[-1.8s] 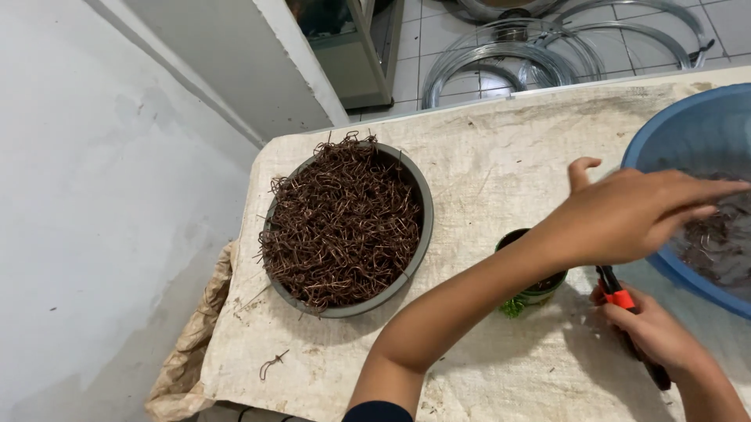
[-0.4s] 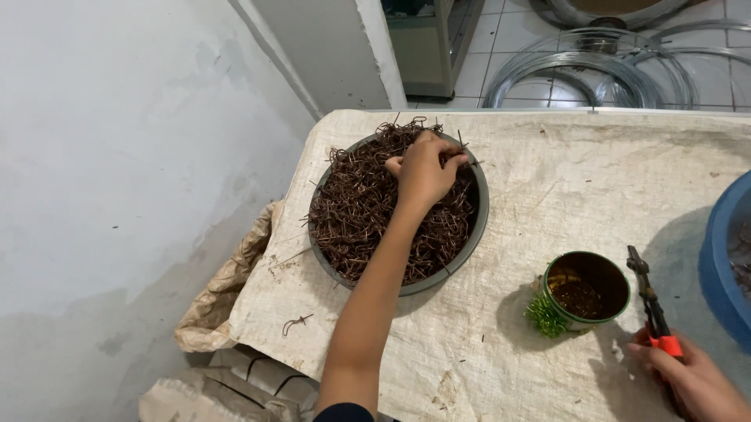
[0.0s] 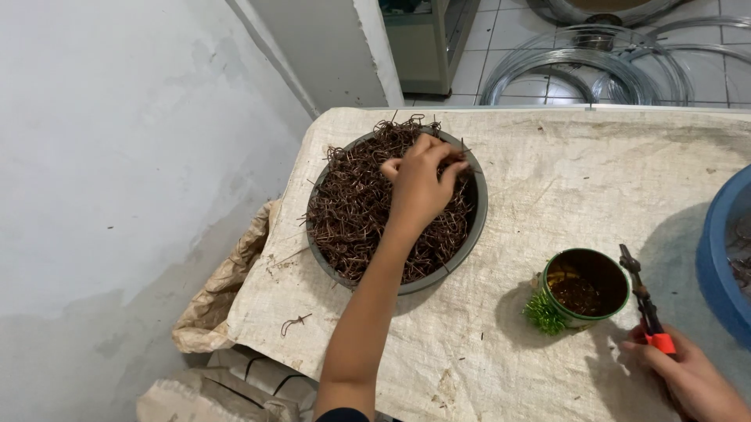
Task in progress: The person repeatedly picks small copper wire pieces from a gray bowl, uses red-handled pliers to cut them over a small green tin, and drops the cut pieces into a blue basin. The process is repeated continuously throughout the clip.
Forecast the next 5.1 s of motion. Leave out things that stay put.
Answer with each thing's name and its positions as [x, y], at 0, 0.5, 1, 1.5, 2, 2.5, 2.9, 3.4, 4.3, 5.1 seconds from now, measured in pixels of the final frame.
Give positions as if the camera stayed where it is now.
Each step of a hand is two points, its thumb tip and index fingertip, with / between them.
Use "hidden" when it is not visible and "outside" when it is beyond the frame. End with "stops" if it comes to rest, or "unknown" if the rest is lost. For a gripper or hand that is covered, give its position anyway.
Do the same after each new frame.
red-handled cutting pliers: [650, 316] [645, 320] [655, 326] [657, 339] [652, 344] [657, 332] [673, 329] [662, 335] [662, 335] [643, 327]
small bent copper wire piece: hidden [445, 163] [512, 213] [615, 253] [628, 260] [620, 257] [627, 256] [623, 257] [616, 267] [605, 268]
left hand: [466, 165]/[461, 152] [447, 163]/[445, 164] [511, 209]/[515, 204] [602, 264]/[604, 257] [614, 270]/[622, 268] [610, 263]/[614, 271] [619, 268]/[618, 269] [605, 262]/[618, 265] [599, 283]/[610, 268] [579, 282]/[598, 280]
right hand: [627, 344]/[627, 342] [618, 345]/[622, 341] [627, 349]/[630, 340] [624, 362]/[632, 345] [620, 363]/[620, 349] [630, 360]/[631, 346] [651, 341]/[651, 337] [622, 367]/[630, 357] [639, 353]/[645, 354] [636, 350]/[643, 355]

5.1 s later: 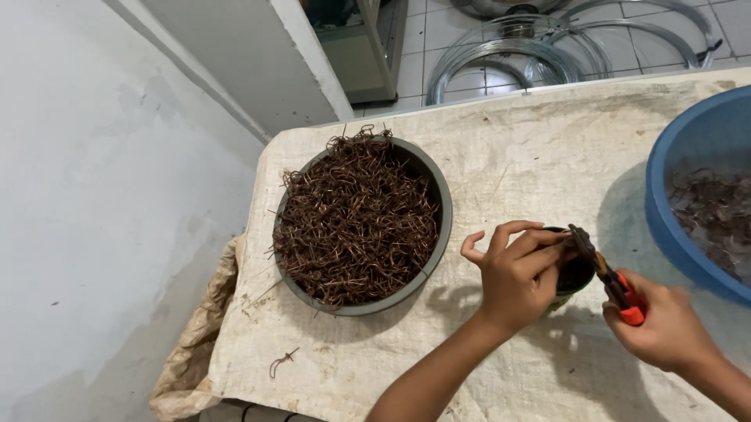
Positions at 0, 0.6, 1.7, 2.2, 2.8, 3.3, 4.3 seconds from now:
red-handled cutting pliers: [616, 286] [620, 285] [627, 274] [640, 263] [628, 274] [628, 277] [604, 261]
small bent copper wire piece: [571, 239] [568, 236] [579, 238] [570, 214] [689, 205] hidden hidden
left hand: [551, 257]/[568, 252] [555, 254]/[572, 248] [556, 253]/[579, 251] [565, 242]/[568, 238] [684, 219]/[676, 214] [700, 213]/[698, 197] [396, 226]/[394, 207]
right hand: [614, 309]/[622, 313] [599, 304]/[603, 300] [609, 282]/[626, 295] [614, 281]/[621, 287] [600, 280]/[616, 289] [602, 284]/[617, 294] [593, 285]/[604, 288]

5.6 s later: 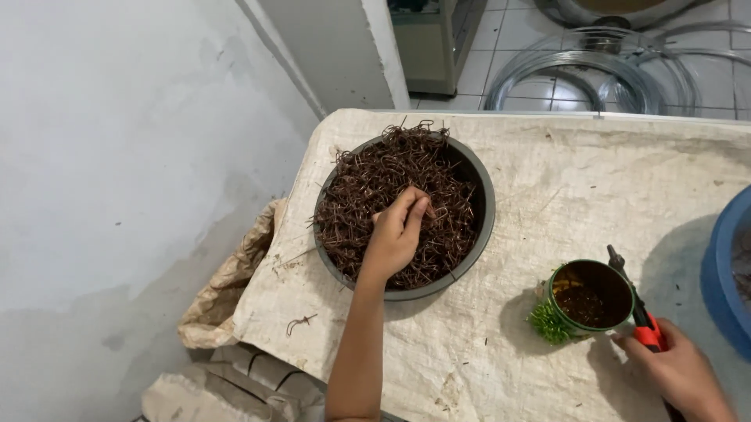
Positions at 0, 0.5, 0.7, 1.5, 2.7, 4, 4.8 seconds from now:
red-handled cutting pliers: [642, 318] [640, 317] [639, 317] [635, 317] [685, 324] [663, 323] [706, 332]
small bent copper wire piece: hidden [438, 201] [443, 195] [464, 193] [640, 169] [610, 243] [595, 299]
left hand: [426, 201]/[431, 213] [433, 195]/[441, 197] [439, 190]/[447, 189] [459, 190]/[472, 167] [648, 161]/[652, 136] [605, 240]/[613, 217] [586, 313]/[571, 316]
right hand: [621, 336]/[630, 332] [615, 335]/[632, 336] [614, 335]/[628, 330] [613, 334]/[624, 325] [647, 337]/[648, 334] [644, 360]/[653, 341] [744, 372]/[734, 324]

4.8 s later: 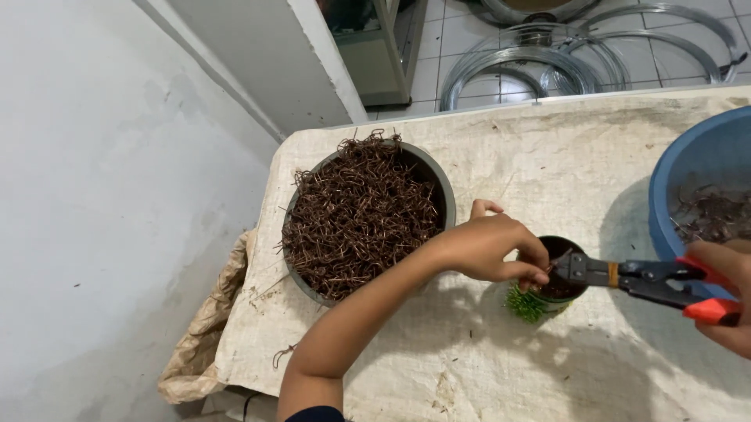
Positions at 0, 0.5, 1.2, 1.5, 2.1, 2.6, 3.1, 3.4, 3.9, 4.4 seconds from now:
red-handled cutting pliers: [663, 282] [641, 331] [639, 330] [640, 322] [637, 302] [625, 299] [623, 298] [622, 292] [626, 304] [630, 302]
small bent copper wire piece: [553, 267] [569, 256] [580, 255] [576, 258] [570, 257] [564, 261] [561, 264] [561, 263] [578, 261] [574, 261]
left hand: [547, 282]/[536, 288] [567, 266]/[571, 261] [563, 265]/[577, 262] [560, 264]/[576, 268] [538, 262]/[569, 258] [542, 262]/[561, 256] [535, 266]/[554, 261] [538, 266]/[554, 259] [545, 269]/[577, 261] [546, 263]/[570, 258]
right hand: [702, 313]/[685, 270] [628, 369]/[610, 355] [639, 363]/[610, 359] [624, 356]/[628, 358] [615, 323]/[637, 332] [618, 316]/[634, 321] [625, 322]/[631, 318] [596, 316]/[622, 307] [606, 324]/[599, 318] [607, 319]/[605, 310]

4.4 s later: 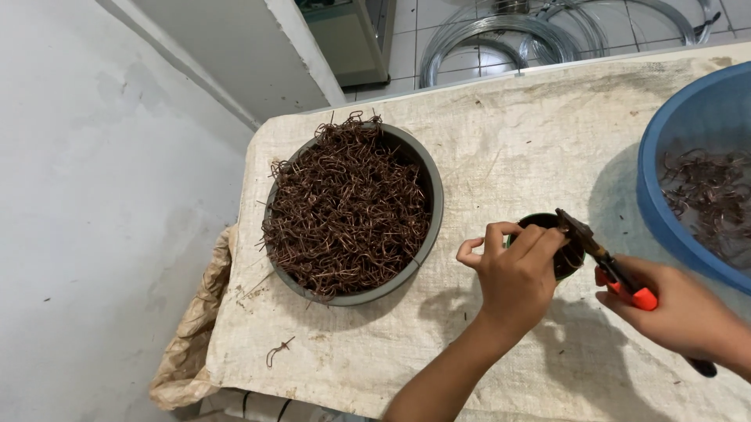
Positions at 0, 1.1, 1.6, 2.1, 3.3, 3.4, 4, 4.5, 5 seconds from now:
red-handled cutting pliers: [621, 275] [605, 269] [601, 261] [600, 254] [631, 295] [626, 291] [627, 287] [618, 281] [619, 279]
small bent copper wire piece: [567, 239] [554, 243] [550, 248] [549, 246] [735, 178] hidden hidden hidden hidden
left hand: [538, 243]/[563, 237] [528, 251]/[553, 248] [525, 252]/[545, 251] [523, 253]/[542, 245] [742, 192]/[696, 202] outside [429, 180]/[426, 164] [396, 173]/[383, 178] [380, 160]/[378, 154]
right hand: [599, 295]/[596, 284] [573, 294]/[586, 252] [597, 284]/[610, 273] [599, 279]/[611, 268] [623, 310]/[601, 309] [620, 305]/[599, 304] [624, 289]/[594, 302] [613, 298]/[596, 299] [616, 298]/[598, 297]

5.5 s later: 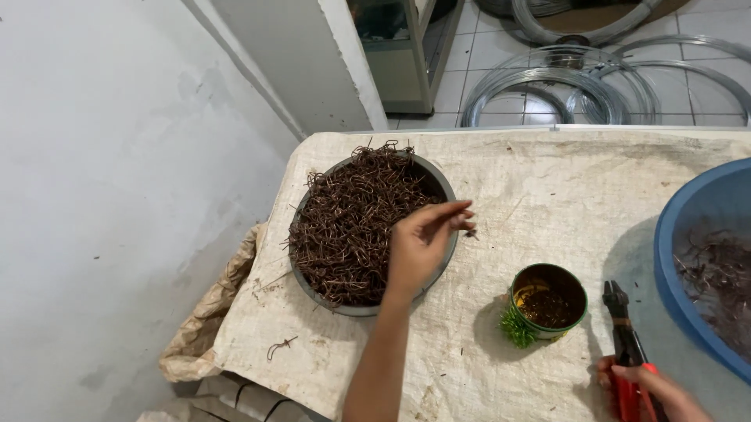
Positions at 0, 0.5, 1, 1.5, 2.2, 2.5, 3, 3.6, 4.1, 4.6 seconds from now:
red-handled cutting pliers: [628, 348] [633, 356] [602, 348] [583, 362] [596, 351] [605, 356] [611, 363] [611, 359] [616, 337] [627, 329]
small bent copper wire piece: [469, 229] [527, 235] [546, 245] [557, 258] [565, 265] [558, 269] [556, 278] hidden hidden hidden
left hand: [457, 224]/[464, 205] [521, 233]/[519, 223] [529, 243]/[520, 239] [541, 259]/[527, 261] [553, 301]/[555, 284] [548, 305]/[555, 295] [544, 313]/[554, 307] [545, 312]/[561, 305] [534, 311]/[555, 305] [551, 321]/[573, 309]
right hand: [619, 365]/[598, 365] [604, 359]/[605, 367] [568, 368]/[571, 343] [548, 374]/[559, 346] [561, 372]/[576, 340] [570, 376]/[585, 345] [582, 388]/[578, 356] [577, 396]/[595, 339] [611, 369]/[612, 309] [616, 347]/[619, 297]

